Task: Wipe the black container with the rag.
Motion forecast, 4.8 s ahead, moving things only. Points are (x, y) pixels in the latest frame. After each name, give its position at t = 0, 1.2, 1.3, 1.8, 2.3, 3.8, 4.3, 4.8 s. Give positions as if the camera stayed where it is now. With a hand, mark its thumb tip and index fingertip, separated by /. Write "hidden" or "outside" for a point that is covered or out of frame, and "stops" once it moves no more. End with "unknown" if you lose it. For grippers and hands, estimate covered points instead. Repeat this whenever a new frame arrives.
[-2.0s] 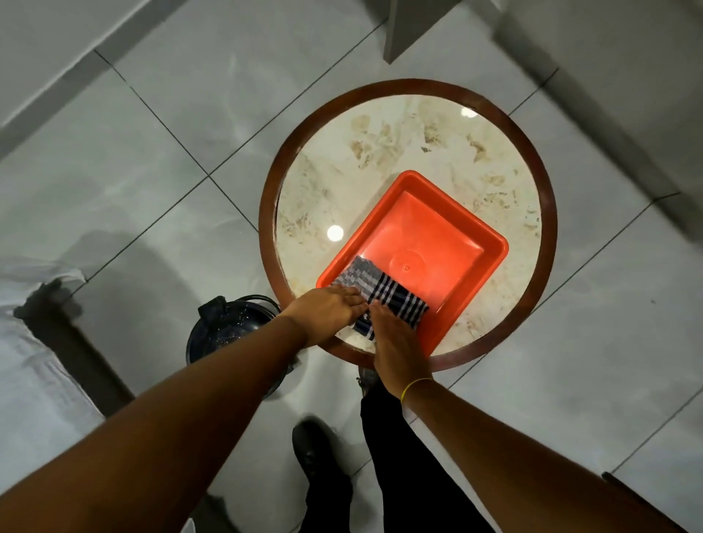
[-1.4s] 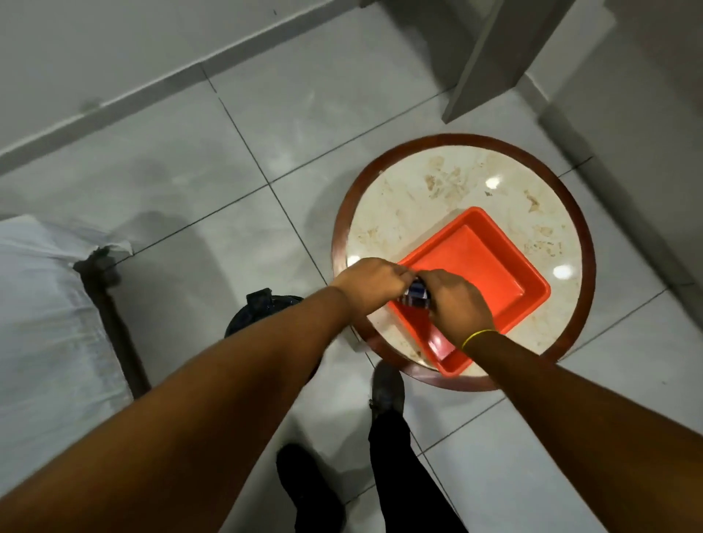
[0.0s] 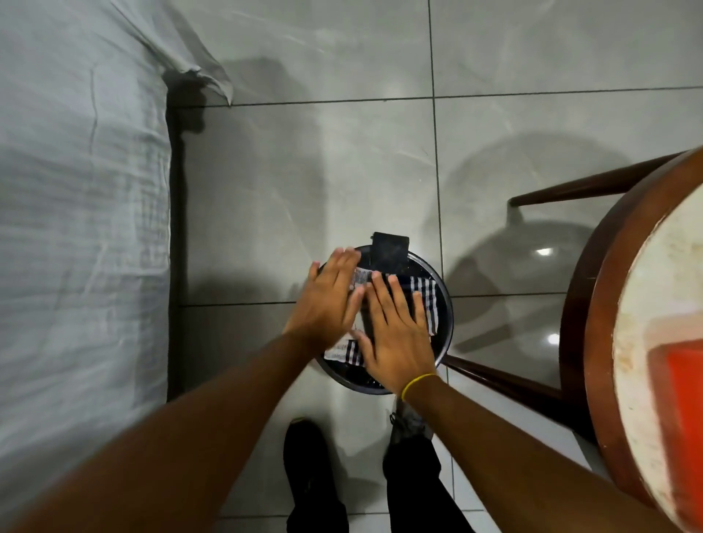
black and white checkered rag: (381, 315) (347, 354) (363, 362) (412, 342) (402, 282) (333, 338) (350, 303) (392, 314)
round black lidded container: (384, 321) (373, 320) (373, 320) (371, 325) (372, 325) (368, 322) (376, 335) (383, 347)
left hand: (360, 286)/(355, 252) (384, 250)/(400, 248) (383, 250)/(400, 248) (384, 250)/(399, 244) (390, 250)/(403, 247) (387, 250)/(403, 251) unknown
right hand: (358, 326)/(374, 281) (329, 391)/(309, 354) (344, 399)/(324, 365) (396, 334)/(417, 297) (392, 268)/(418, 249) (304, 362)/(299, 320) (328, 300)/(338, 262) (369, 301)/(393, 268)

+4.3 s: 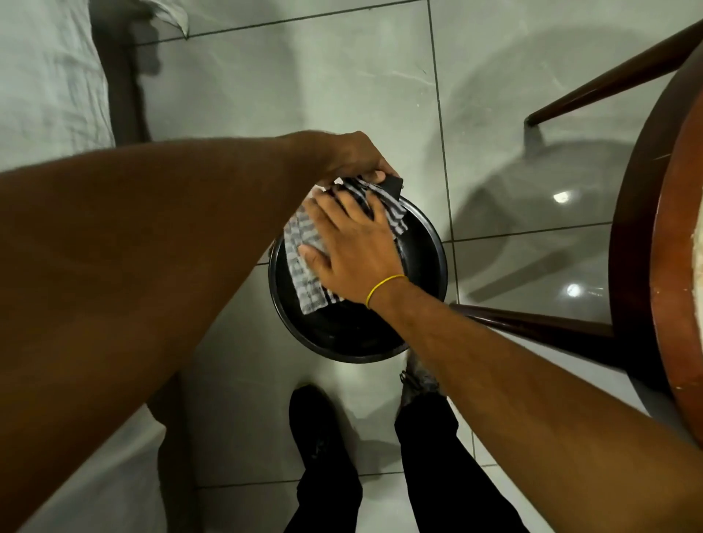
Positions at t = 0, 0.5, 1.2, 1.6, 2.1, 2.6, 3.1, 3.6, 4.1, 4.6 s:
black and white checkered rag: (335, 244) (387, 253) (400, 258) (392, 282) (376, 333) (315, 315) (333, 281) (348, 246) (362, 268) (367, 333)
round black lidded container: (372, 284) (380, 299) (372, 307) (341, 297) (339, 302) (338, 300) (360, 286) (360, 281) (360, 288) (355, 285)
right hand: (307, 241)/(317, 196) (357, 238)/(385, 197) (400, 243)/(420, 217) (405, 272)/(429, 249) (350, 334)/(386, 292) (275, 330)/(295, 281) (300, 282)/(317, 236) (313, 253)/(317, 201) (331, 282)/(333, 229) (350, 370)/(331, 326)

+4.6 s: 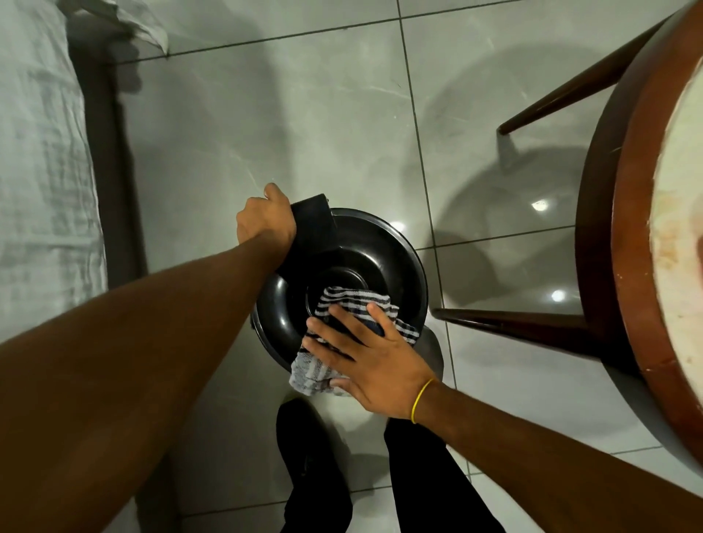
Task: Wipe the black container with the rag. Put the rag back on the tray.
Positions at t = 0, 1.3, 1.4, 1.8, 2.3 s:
black and white checkered rag: (349, 339) (353, 358) (355, 355) (631, 236) outside
round black lidded container: (339, 295) (326, 291) stops
left hand: (264, 187)/(270, 210) (302, 365)/(296, 359) (306, 347)/(297, 340) (528, 192)/(535, 159) outside
right hand: (334, 378)/(313, 332) (377, 317)/(358, 293) (403, 319)/(389, 295) outside outside

